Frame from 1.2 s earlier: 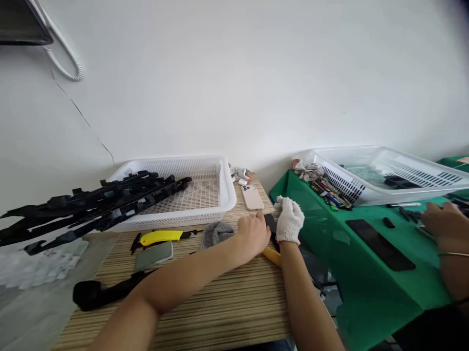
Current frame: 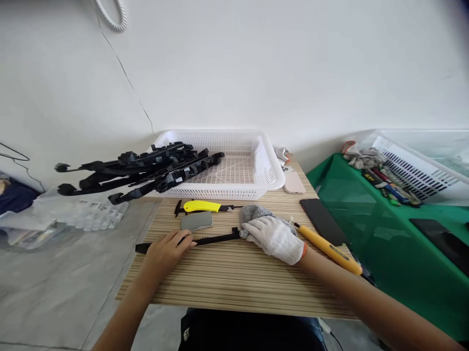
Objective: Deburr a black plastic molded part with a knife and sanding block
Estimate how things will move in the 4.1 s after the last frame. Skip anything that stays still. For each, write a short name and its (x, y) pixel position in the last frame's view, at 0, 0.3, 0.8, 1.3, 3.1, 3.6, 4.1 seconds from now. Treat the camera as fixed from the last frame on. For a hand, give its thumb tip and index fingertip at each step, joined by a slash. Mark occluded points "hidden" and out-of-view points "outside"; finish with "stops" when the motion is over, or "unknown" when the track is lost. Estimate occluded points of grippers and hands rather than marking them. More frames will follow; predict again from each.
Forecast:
long black plastic molded part: (224, 238) (224, 235) (211, 248) (226, 245) (216, 258) stops
grey cloth: (255, 217) (252, 216) (251, 230) (257, 238) (257, 259) stops
white work glove with orange cuff: (262, 164) (262, 164) (262, 164) (262, 164) (308, 105) (314, 117) (299, 132)
left hand: (190, 242)/(192, 240) (193, 235)/(189, 239) (211, 235)/(207, 243) (202, 224)/(206, 221) unknown
right hand: (246, 236)/(241, 228) (239, 229)/(244, 227) (220, 252)/(218, 235) (236, 241)/(235, 237) (330, 63)/(326, 67) (334, 72)/(329, 78) (316, 96)/(312, 98)

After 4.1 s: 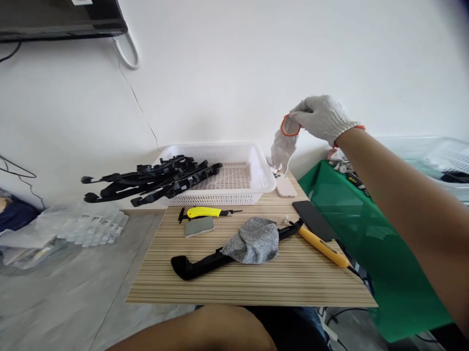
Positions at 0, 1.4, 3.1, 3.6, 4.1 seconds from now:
white work glove with orange cuff: (284, 144) (225, 213) hidden (199, 220) (201, 216)
left hand: outside (220, 220)/(223, 220) unknown
right hand: (294, 116)/(292, 118) (218, 222)/(220, 221) unknown

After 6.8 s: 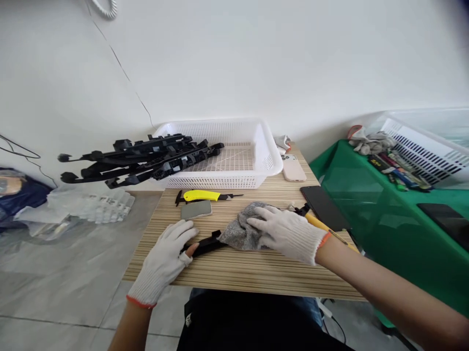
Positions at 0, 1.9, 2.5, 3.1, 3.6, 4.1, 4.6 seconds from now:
long black plastic molded part: (213, 244) (208, 223) (232, 232) (241, 225) (247, 219) stops
grey cloth: (245, 228) (237, 221) (264, 236) (214, 219) (187, 221) (265, 205) (287, 199)
right hand: (261, 235)/(247, 221) (249, 227)/(249, 222) (269, 226)/(273, 233) (223, 222)/(227, 217) (199, 237)/(187, 221) (285, 221)/(273, 208) (303, 218)/(302, 202)

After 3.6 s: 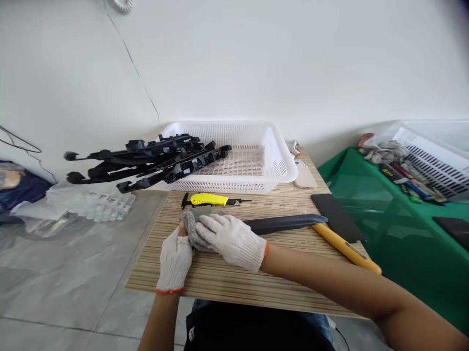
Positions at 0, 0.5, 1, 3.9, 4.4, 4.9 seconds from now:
long black plastic molded part: (260, 226) (258, 227) (256, 227) (303, 231) (301, 242) (336, 256)
grey cloth: (198, 227) (277, 214) (300, 207) hidden (386, 263) (276, 242)
right hand: (208, 244)/(196, 226) (298, 230)/(285, 215) (317, 227)/(315, 210) unknown

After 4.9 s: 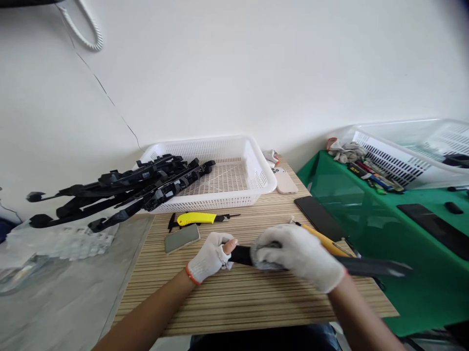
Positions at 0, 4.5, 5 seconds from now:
long black plastic molded part: (322, 262) (299, 243) (303, 239)
grey cloth: (267, 256) (380, 231) (381, 231)
left hand: (240, 238)/(228, 257) (240, 246)/(234, 255) (225, 249)/(235, 225)
right hand: (251, 249)/(256, 250) (400, 221)/(396, 211) (403, 223)/(395, 211)

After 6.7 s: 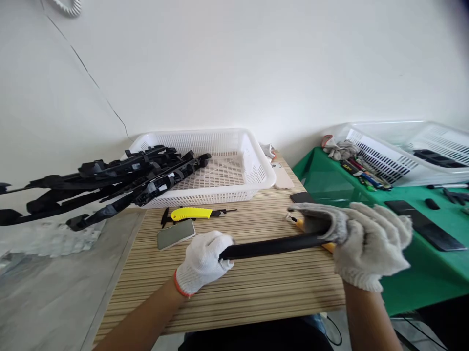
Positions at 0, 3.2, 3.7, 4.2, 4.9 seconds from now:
long black plastic molded part: (286, 244) (275, 241) (281, 240) (279, 225) (256, 218)
grey cloth: (324, 221) (288, 222) (302, 218) (320, 213) (317, 209)
left hand: (224, 248)/(232, 245) (226, 245)/(226, 234) (231, 245)/(226, 234) (230, 240)/(223, 229) (229, 233)/(219, 229)
right hand: (349, 222)/(340, 216) (310, 239)/(306, 224) unknown

